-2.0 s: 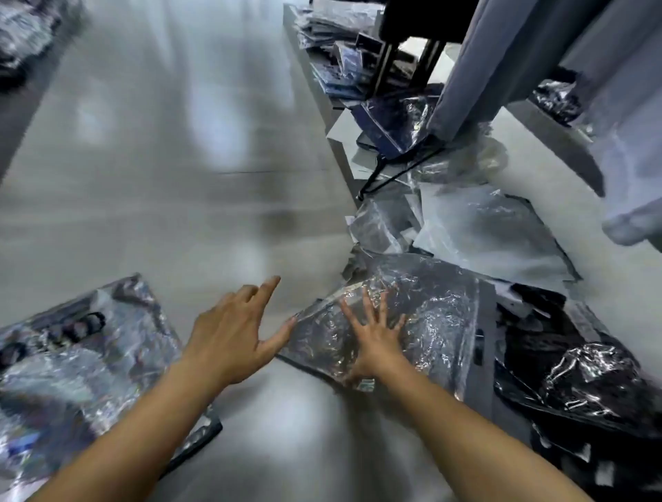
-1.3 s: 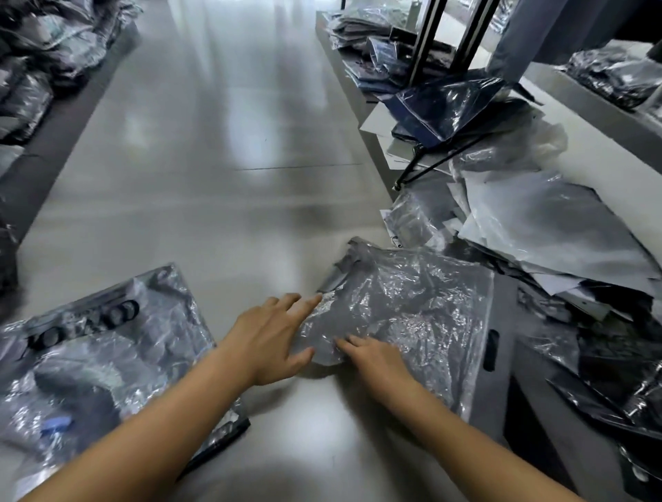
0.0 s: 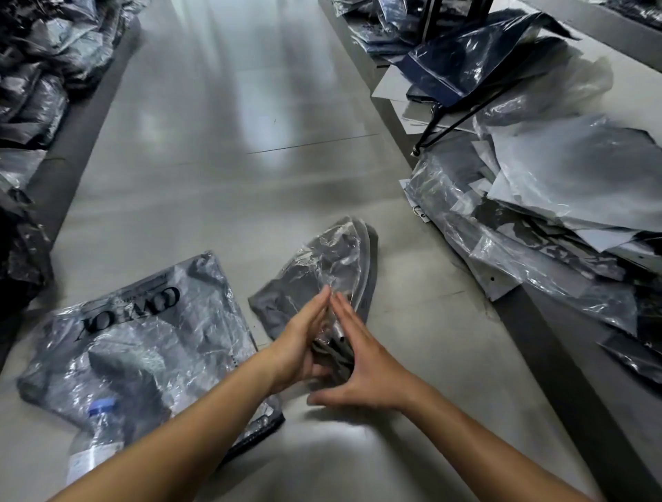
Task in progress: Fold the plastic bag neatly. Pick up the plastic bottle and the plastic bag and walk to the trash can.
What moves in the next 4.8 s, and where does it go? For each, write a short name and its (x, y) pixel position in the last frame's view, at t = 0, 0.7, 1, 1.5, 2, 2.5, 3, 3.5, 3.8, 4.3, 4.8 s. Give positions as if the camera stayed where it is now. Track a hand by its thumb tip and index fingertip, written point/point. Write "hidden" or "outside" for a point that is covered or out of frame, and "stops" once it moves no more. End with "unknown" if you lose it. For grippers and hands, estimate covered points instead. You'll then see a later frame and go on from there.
gray and clear plastic bag: (323, 285) (274, 320) (303, 321) (295, 320) (212, 326) (163, 338) (185, 360) (250, 327) (250, 327) (257, 320) hidden
silver plastic bag with black lettering: (155, 352) (155, 352) (155, 352) (155, 352) (155, 352) (155, 352) (117, 381) (174, 347) (173, 353) (182, 341) (175, 349)
clear plastic bottle with blue cap: (95, 450) (95, 450) (95, 450) (95, 450) (95, 450) outside outside outside outside stops
left hand: (336, 289)/(354, 298) (274, 330)/(287, 293) (290, 299)/(294, 284) (260, 277)/(275, 298) (90, 380)/(83, 361) (104, 473)/(54, 463) (70, 501)/(21, 494) outside (81, 385)/(39, 389) (146, 357)/(140, 337) (193, 431)/(201, 345)
right hand: (310, 391)/(330, 294) (336, 368)/(297, 357) (292, 419)/(295, 305) (301, 344)/(268, 303) (230, 353)/(177, 317) (145, 401)/(88, 358) (182, 464)/(135, 392) (248, 365)/(207, 359) (256, 357)/(210, 346) (264, 349)/(227, 334) (218, 362)/(188, 357)

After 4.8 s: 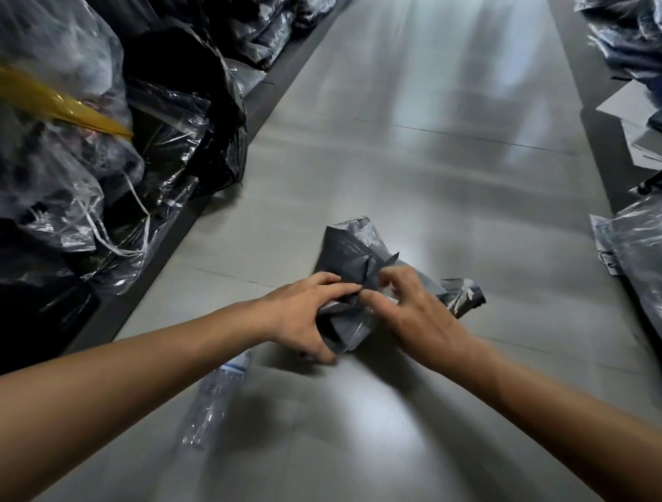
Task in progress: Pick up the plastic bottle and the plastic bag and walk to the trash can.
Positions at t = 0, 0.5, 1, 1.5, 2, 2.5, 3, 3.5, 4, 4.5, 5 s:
silver plastic bag with black lettering: (357, 279) (350, 286) (343, 283) (374, 257) (433, 214) hidden hidden hidden hidden outside outside
clear plastic bottle with blue cap: (217, 391) (217, 391) (229, 372) (267, 271) (407, 16) hidden hidden hidden hidden hidden outside
left hand: (333, 358)/(358, 287) (307, 314)/(295, 283) (268, 357)/(253, 323) (279, 287)/(287, 235) (337, 210)/(360, 155) unknown
right hand: (374, 310)/(357, 293) (383, 314)/(347, 297) (381, 314)/(353, 301) (408, 282)/(387, 266) (480, 247)/(460, 216) unknown

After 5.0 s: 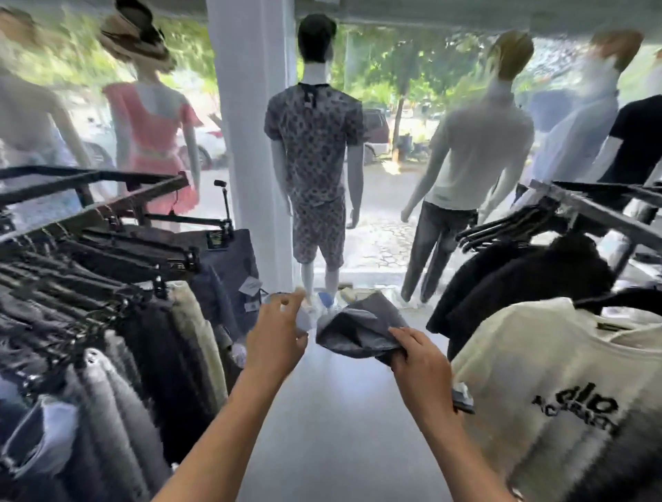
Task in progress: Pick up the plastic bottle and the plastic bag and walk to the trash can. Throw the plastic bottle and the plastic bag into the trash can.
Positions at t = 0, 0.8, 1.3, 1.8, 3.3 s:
silver plastic bag with black lettering: (362, 328) (322, 223) (286, 218) (277, 251) (277, 299)
clear plastic bottle with blue cap: (290, 323) (286, 227) (262, 222) (258, 252) hidden
left hand: (303, 333)/(305, 294) (293, 230)/(281, 219) (269, 219)/(252, 217) (262, 249)/(250, 249) (262, 297)/(259, 299)
right hand: (400, 360)/(391, 334) (338, 227)/(332, 219) (297, 217)/(293, 213) (284, 247)/(281, 245) (280, 311)/(274, 312)

